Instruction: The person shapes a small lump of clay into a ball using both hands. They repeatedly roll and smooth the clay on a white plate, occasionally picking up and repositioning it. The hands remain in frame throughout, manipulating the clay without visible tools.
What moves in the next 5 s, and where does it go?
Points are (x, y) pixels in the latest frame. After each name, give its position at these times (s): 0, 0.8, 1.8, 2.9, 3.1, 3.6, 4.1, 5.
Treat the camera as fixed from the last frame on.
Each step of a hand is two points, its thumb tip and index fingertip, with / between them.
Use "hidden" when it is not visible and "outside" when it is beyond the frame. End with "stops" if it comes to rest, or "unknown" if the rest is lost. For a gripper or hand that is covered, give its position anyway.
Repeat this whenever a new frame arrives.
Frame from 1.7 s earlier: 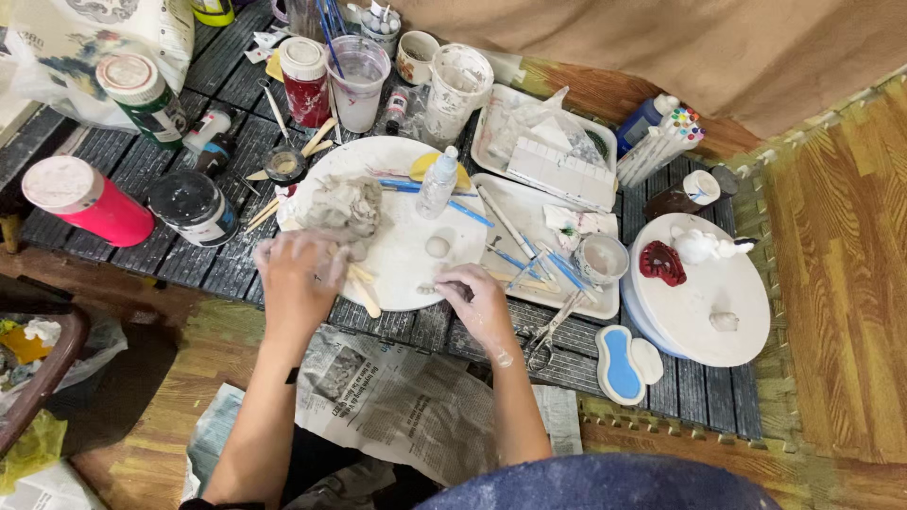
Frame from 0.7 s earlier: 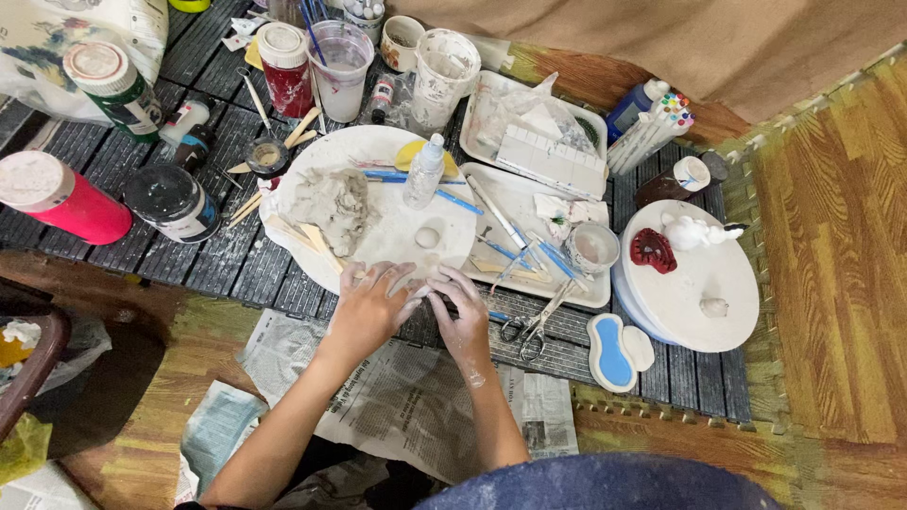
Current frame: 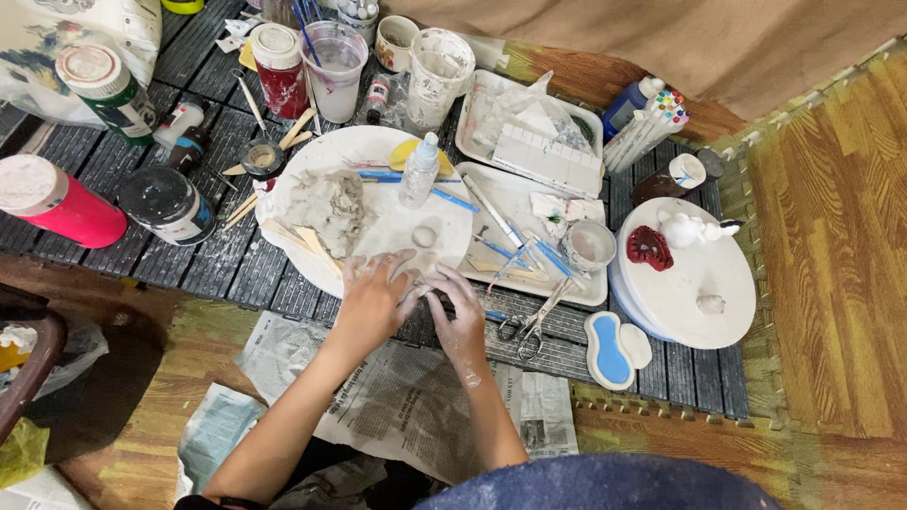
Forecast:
small gray clay roll: (415, 280) hidden hidden hidden hidden hidden (397, 288) (397, 288)
pinch of gray clay: hidden hidden (341, 202) (400, 281) (410, 299) (413, 300) hidden hidden
left hand: (416, 297)/(412, 274) (328, 246)/(312, 207) (331, 219)/(317, 196) (394, 293)/(392, 274) (397, 312)/(401, 294) (405, 305)/(401, 297) (330, 234)/(319, 228) (329, 225)/(304, 182)
right hand: (430, 295)/(432, 281) (399, 249)/(402, 230) (351, 210)/(356, 190) (405, 274)/(405, 275) (418, 297)/(409, 289) (417, 299)/(415, 289) (447, 301)/(446, 296) (460, 297)/(457, 291)

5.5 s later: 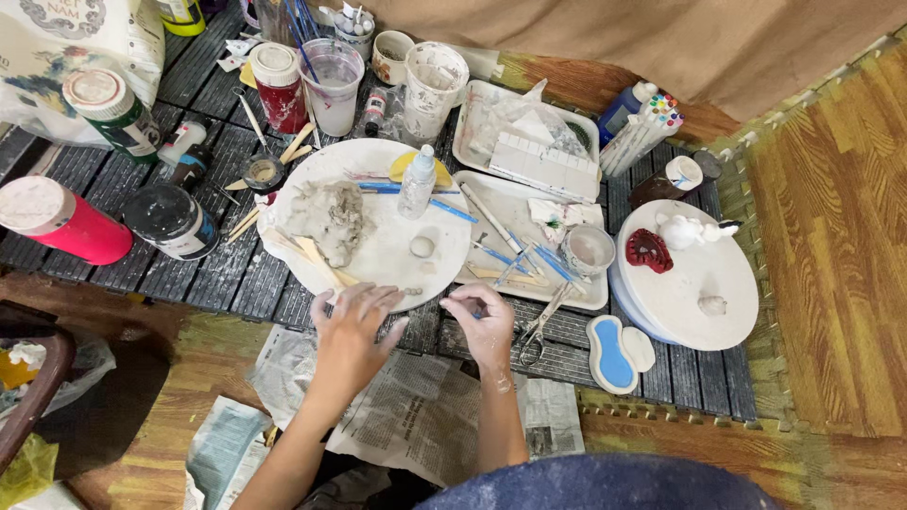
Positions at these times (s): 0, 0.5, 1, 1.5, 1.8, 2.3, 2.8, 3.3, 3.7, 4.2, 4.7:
left hand: (405, 323)/(401, 292) (396, 320)/(392, 292) (387, 320)/(380, 294) (385, 319)/(379, 293) (385, 321)/(379, 296) (384, 320)/(379, 294) (384, 322)/(380, 296) (384, 323)/(379, 297) (385, 322)/(379, 297) (390, 321)/(382, 294) (392, 317)/(385, 291)
right hand: (449, 302)/(454, 295) (448, 293)/(444, 281) (419, 307)/(427, 302) (421, 299)/(421, 290) (423, 297)/(426, 294) (420, 304)/(426, 296) (426, 297)/(424, 288) (422, 300)/(425, 292) (417, 299)/(415, 283) stops

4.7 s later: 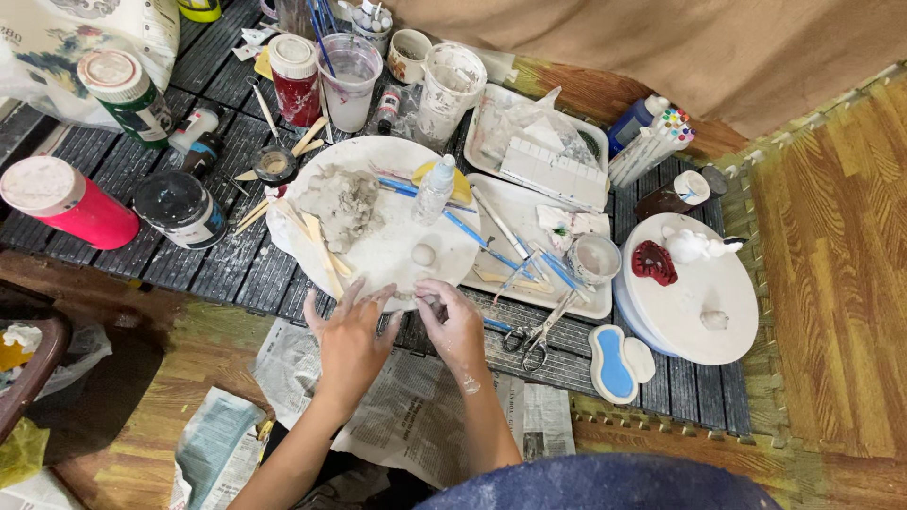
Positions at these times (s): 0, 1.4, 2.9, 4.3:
left hand: (397, 315)/(392, 289) (418, 271)/(432, 249) (407, 282)/(414, 255) (344, 236)/(332, 223)
right hand: (418, 299)/(421, 280) (434, 292)/(438, 284) (430, 297)/(438, 292) (368, 223)/(370, 215)

